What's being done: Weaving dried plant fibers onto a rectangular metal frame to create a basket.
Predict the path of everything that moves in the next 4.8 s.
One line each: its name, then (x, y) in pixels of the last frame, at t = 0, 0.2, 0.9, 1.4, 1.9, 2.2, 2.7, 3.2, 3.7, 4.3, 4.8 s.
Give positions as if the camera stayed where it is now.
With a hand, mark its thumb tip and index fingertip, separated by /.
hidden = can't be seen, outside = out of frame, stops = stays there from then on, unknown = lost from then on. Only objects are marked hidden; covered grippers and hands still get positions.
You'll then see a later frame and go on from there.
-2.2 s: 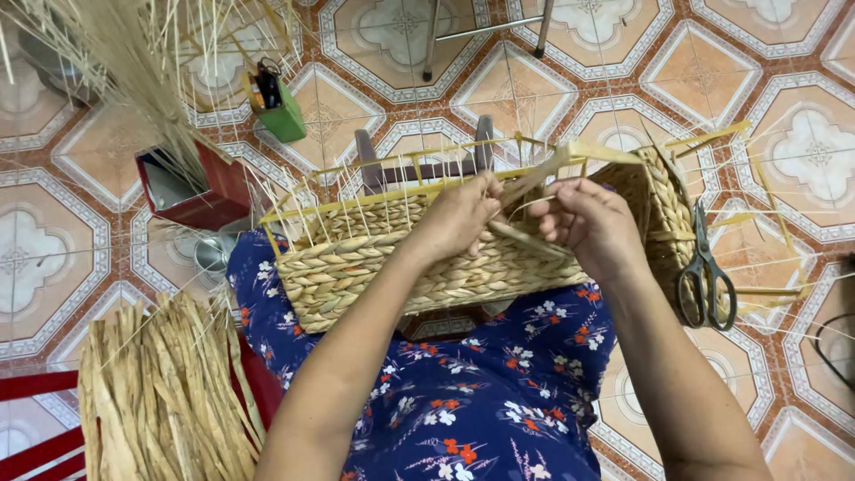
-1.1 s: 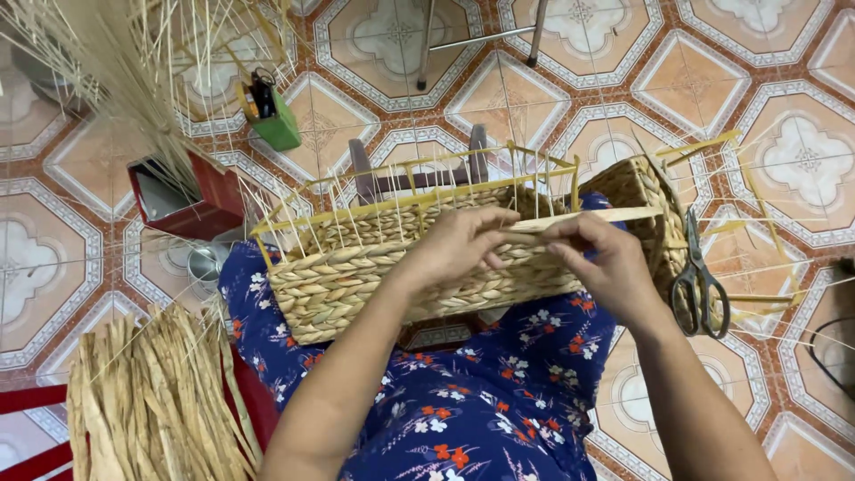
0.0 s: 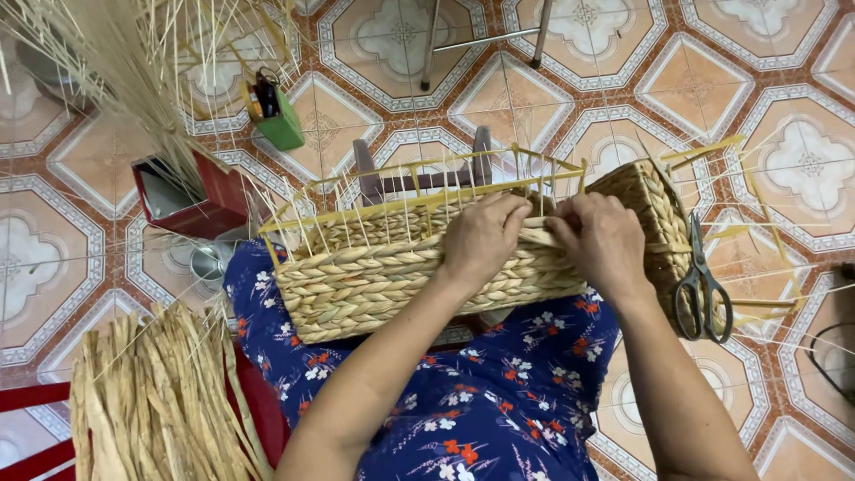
long thin dried fiber strand: hidden hidden (129, 443) (83, 417) (323, 387) (431, 326) (459, 354) (457, 358) (383, 396) (460, 307) (696, 343)
brownish dried fiber strand: hidden hidden hidden hidden hidden hidden hidden (157, 405) (387, 292) (477, 290) (734, 354)
left hand: (526, 211)/(526, 209) (444, 243)/(450, 217) (158, 447)/(154, 454) (86, 438)/(94, 424) (397, 323)/(407, 308) (339, 325)/(338, 307) (131, 396)/(127, 392) (167, 374)/(156, 376) (373, 310)/(379, 296) (468, 308)/(471, 287) (493, 271)/(501, 256)
right hand: (550, 223)/(563, 219) (577, 228)/(581, 216) (597, 305)/(599, 299) (644, 279)/(654, 261) (450, 308)/(437, 266) (545, 253)/(536, 246) (567, 247)/(573, 259) (562, 257)/(566, 262) (470, 310)/(456, 304) (494, 280)/(491, 259) (809, 267)/(801, 253)

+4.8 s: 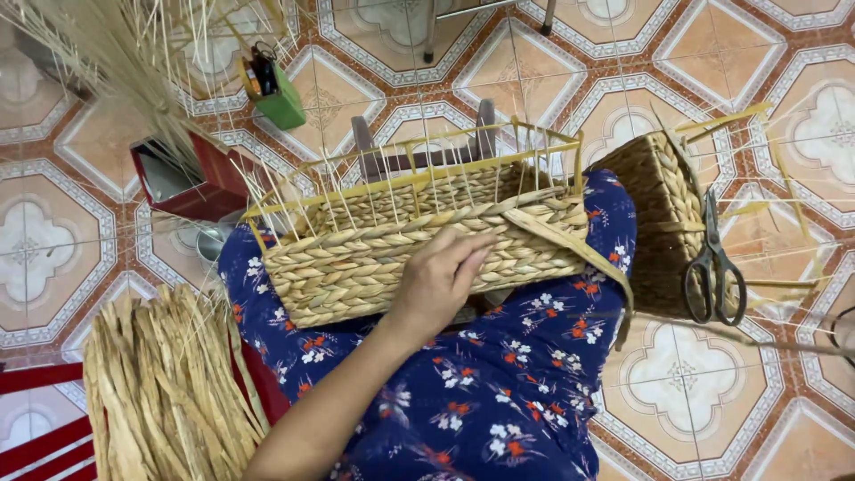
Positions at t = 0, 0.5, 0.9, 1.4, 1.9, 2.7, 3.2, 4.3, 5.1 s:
woven basket on yellow metal frame: (421, 234) (409, 242) (413, 238) (412, 238) (415, 240) (408, 240) stops
long thin dried fiber strand: (695, 327) (602, 248) (666, 245) (653, 260) hidden hidden hidden hidden hidden
left hand: (484, 255)/(494, 240) (507, 218)/(508, 205) (501, 234)/(500, 227) (504, 202)/(499, 200) (541, 233)/(539, 228) (530, 209)/(529, 212) (514, 204)/(517, 199) (529, 203)/(523, 211) (541, 206)/(541, 216)
right hand: (820, 245)/(812, 230) (540, 211)/(541, 197) (525, 213)/(521, 184) (530, 219)/(543, 209) (572, 204)/(572, 192) (560, 210)/(548, 203) (596, 207)/(611, 200) (572, 210)/(562, 198) (576, 209)/(574, 163)

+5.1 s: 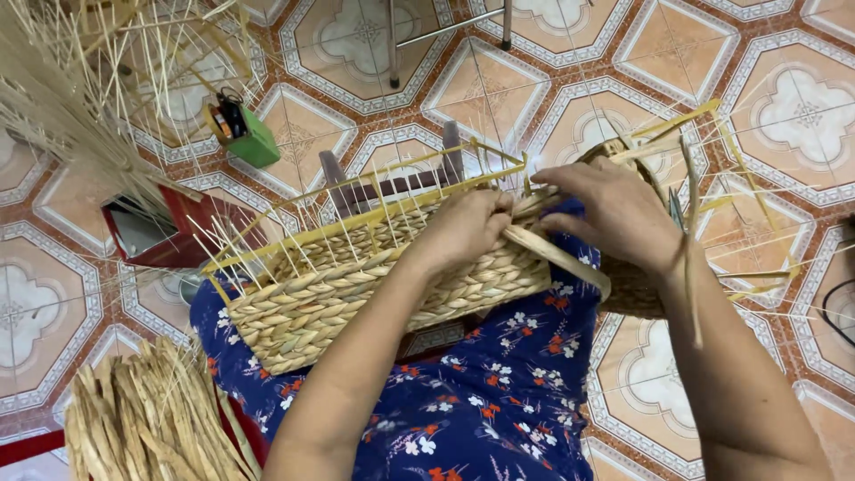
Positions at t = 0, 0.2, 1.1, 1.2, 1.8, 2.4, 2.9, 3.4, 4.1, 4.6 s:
left hand: (511, 219)/(513, 227) (517, 214)/(519, 217) (506, 204)/(508, 197) (530, 232)/(534, 220) (524, 225)/(521, 216) (536, 258)/(524, 249) (532, 263)/(517, 254) (530, 257)/(516, 239) (529, 248)/(513, 238) (508, 238)/(515, 212)
right hand: (544, 220)/(536, 174) (566, 227)/(573, 207) (571, 260)/(567, 234) (581, 220)/(573, 198) (583, 226)/(586, 217) (568, 139)/(574, 125) (541, 179)/(536, 170) (555, 178)/(548, 164) (513, 191)/(505, 177) (529, 177)/(514, 169)

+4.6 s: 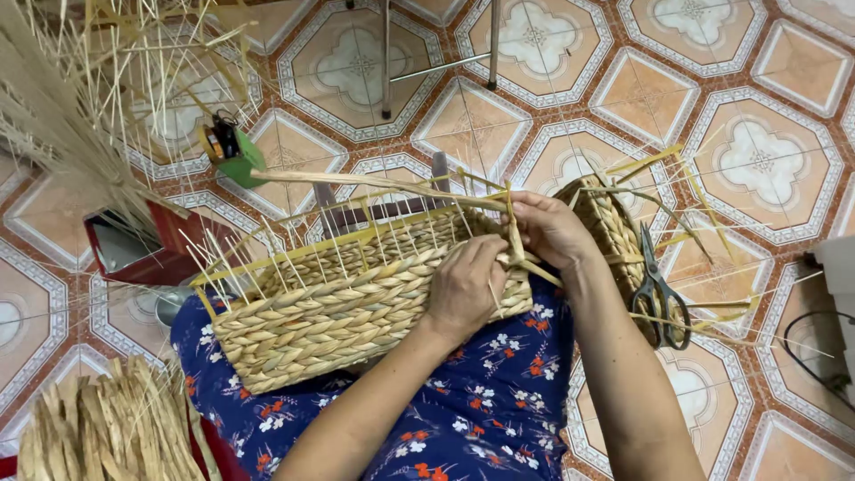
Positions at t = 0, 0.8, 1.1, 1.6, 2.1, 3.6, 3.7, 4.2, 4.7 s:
woven basket on yellow metal frame: (366, 286) (367, 288) (368, 289) (371, 289) (377, 282) (414, 332) (418, 327) (412, 323) (424, 329)
left hand: (496, 261)/(502, 238) (503, 232)/(496, 233) (486, 241)/(486, 237) (502, 240)/(516, 229) (530, 219)/(522, 210) (337, 368)/(327, 358) (333, 365)/(328, 355) (341, 376)/(346, 355) (338, 364)/(330, 355)
right hand: (514, 207)/(501, 199) (602, 224)/(595, 237) (716, 216)/(704, 205) (553, 251)/(550, 261) (537, 209)/(533, 198) (552, 381)/(553, 355) (469, 383)/(453, 367) (405, 342)/(387, 314) (366, 324)/(359, 300)

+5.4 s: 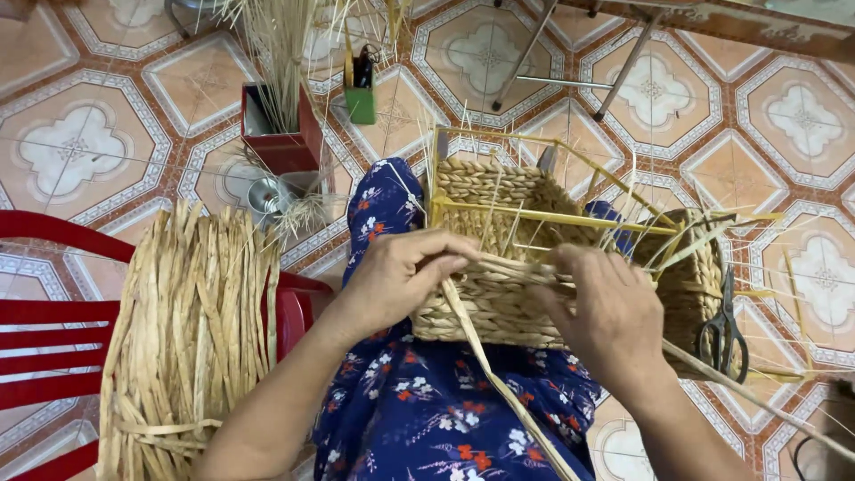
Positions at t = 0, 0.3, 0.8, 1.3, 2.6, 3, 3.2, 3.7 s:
left hand: (463, 267)/(483, 247) (450, 235)/(457, 232) (466, 265)/(481, 251) (473, 242)/(473, 227) (468, 252)/(444, 229) (505, 276)/(500, 261) (483, 257)/(481, 250) (482, 279)/(497, 265)
right hand: (538, 288)/(559, 251) (616, 323)/(622, 312) (579, 305)/(569, 298) (492, 257)/(493, 227) (524, 340)/(538, 320) (637, 295)/(640, 258) (522, 347)/(513, 311) (509, 256)/(514, 245)

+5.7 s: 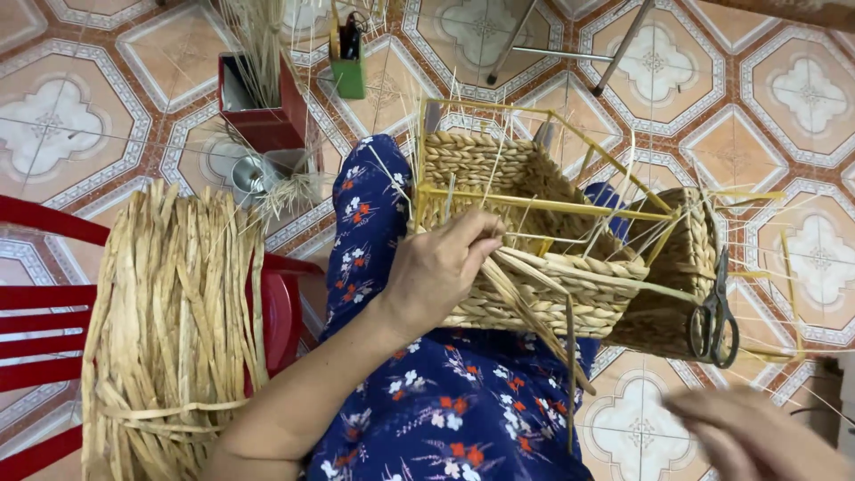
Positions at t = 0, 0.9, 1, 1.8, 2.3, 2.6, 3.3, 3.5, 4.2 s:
left hand: (496, 238)/(491, 227) (505, 257)/(502, 250) (504, 257)/(501, 250) (517, 268)/(510, 260) (495, 271)/(488, 240) (508, 256)/(506, 243) (515, 294)/(525, 277) (505, 301)/(515, 292) (504, 307)/(513, 291)
right hand: (696, 428)/(691, 404) (767, 405)/(695, 415) (682, 331)/(637, 334) (573, 292)/(594, 254) (586, 322)/(609, 295) (527, 340)/(540, 308) (649, 237)/(647, 227) (543, 280)/(539, 268) (626, 202)/(607, 187)

